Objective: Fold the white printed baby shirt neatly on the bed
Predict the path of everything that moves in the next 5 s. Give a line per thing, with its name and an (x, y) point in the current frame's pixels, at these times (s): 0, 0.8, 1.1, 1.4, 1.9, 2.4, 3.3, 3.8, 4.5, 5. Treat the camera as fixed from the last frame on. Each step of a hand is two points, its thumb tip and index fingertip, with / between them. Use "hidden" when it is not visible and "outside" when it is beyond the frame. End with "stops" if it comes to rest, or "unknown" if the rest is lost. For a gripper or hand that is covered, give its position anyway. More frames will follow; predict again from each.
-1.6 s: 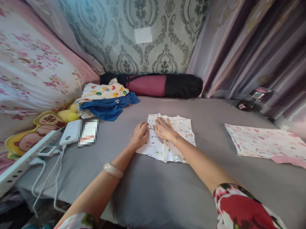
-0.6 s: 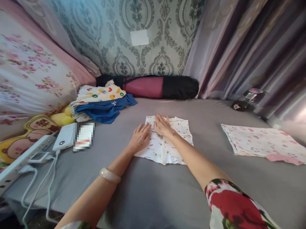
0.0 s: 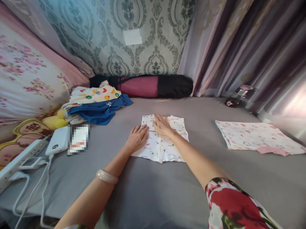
white printed baby shirt: (161, 138) (162, 138) (162, 138) (161, 138) (162, 137) (162, 138) (163, 127) stops
left hand: (147, 134)/(149, 128) (148, 135)/(150, 129) (148, 135)/(150, 129) (148, 135)/(150, 128) (142, 139)/(139, 128) (139, 155)/(142, 145) (139, 123)/(137, 128) (144, 118)/(143, 116) (147, 120)/(144, 116) (161, 125)/(161, 120)
right hand: (153, 121)/(154, 116) (162, 123)/(162, 117) (171, 124)/(173, 118) (172, 124)/(174, 118) (192, 131)/(186, 128) (193, 156)/(185, 151) (189, 125)/(188, 127) (183, 120)/(184, 120) (182, 120)/(183, 118) (163, 125)/(161, 119)

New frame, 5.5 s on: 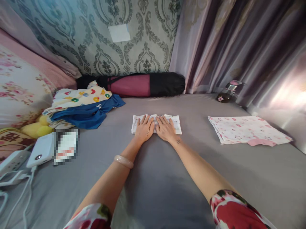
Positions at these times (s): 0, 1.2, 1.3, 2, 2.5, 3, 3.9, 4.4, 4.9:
left hand: (153, 124)/(153, 119) (148, 123)/(145, 119) (148, 123)/(145, 119) (143, 122)/(139, 118) (140, 126)/(140, 120) (141, 127)/(141, 121) (152, 126)/(153, 121) (136, 125)/(137, 121) (131, 124)/(133, 120)
right hand: (157, 125)/(156, 117) (164, 124)/(165, 118) (164, 124)/(165, 118) (169, 122)/(174, 117) (165, 123)/(166, 116) (164, 123)/(166, 117) (156, 124)/(156, 118) (148, 124)/(150, 118) (143, 123)/(145, 116)

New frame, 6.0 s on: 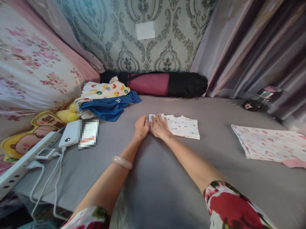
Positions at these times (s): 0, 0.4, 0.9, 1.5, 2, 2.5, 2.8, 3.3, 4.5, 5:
left hand: (146, 120)/(148, 116) (146, 119)/(148, 115) (156, 125)/(158, 119) (159, 128)/(160, 123) (159, 129)/(160, 123) (159, 129)/(160, 123) (159, 129)/(161, 123) (160, 127)/(161, 123) (158, 120)/(158, 118) (159, 120)/(159, 115)
right hand: (151, 122)/(152, 116) (148, 123)/(149, 117) (161, 123)/(161, 116) (163, 124)/(163, 117) unknown

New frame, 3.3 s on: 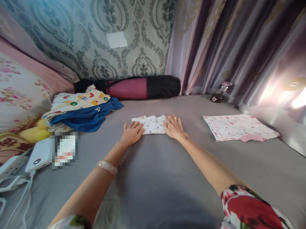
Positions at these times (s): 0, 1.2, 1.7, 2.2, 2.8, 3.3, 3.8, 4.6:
white printed baby shirt: (155, 125) (155, 126) (154, 125) (155, 111) (158, 122) (156, 131) stops
left hand: (143, 129)/(144, 125) (141, 122)/(141, 120) (142, 122)/(142, 118) unknown
right hand: (164, 122)/(166, 117) (171, 122)/(168, 118) (171, 122)/(170, 120) (176, 108)/(174, 106) (182, 122)/(176, 120) (182, 134)/(173, 131) (171, 127)/(166, 127) (157, 134)/(156, 125)

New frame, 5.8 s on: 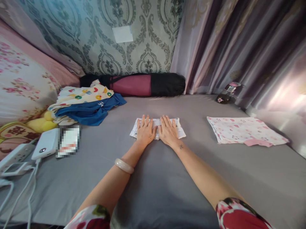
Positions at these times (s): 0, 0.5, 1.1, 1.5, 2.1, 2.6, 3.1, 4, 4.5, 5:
left hand: (156, 126)/(152, 119) (156, 127)/(151, 120) (152, 125)/(147, 120) (149, 124)/(145, 120) (146, 125)/(144, 121) (141, 125)/(141, 121) (140, 125)/(141, 121) (139, 125)/(141, 121) (135, 125)/(138, 120) (134, 124)/(136, 120)
right hand: (160, 126)/(161, 118) (159, 127)/(160, 120) (163, 126)/(166, 120) (166, 124)/(169, 118) (169, 124)/(173, 119) (169, 123)/(171, 118) (159, 125)/(161, 118) (151, 126)/(153, 119) (144, 124)/(147, 118) (144, 126)/(147, 119)

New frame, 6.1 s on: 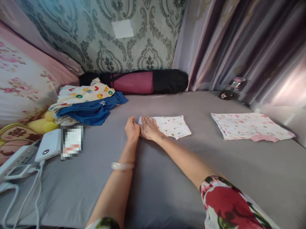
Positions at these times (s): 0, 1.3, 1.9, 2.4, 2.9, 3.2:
white printed baby shirt: (164, 127) (161, 127) (161, 127) (161, 126) (164, 127) (193, 124)
left hand: (133, 122)/(135, 117) (155, 127)/(154, 121) (141, 123)/(137, 120) (144, 123)/(140, 125) unknown
right hand: (140, 124)/(142, 117) (164, 124)/(167, 117) (186, 119)/(184, 120) (181, 119)/(184, 124) (185, 125)/(187, 127) (217, 121)/(218, 123)

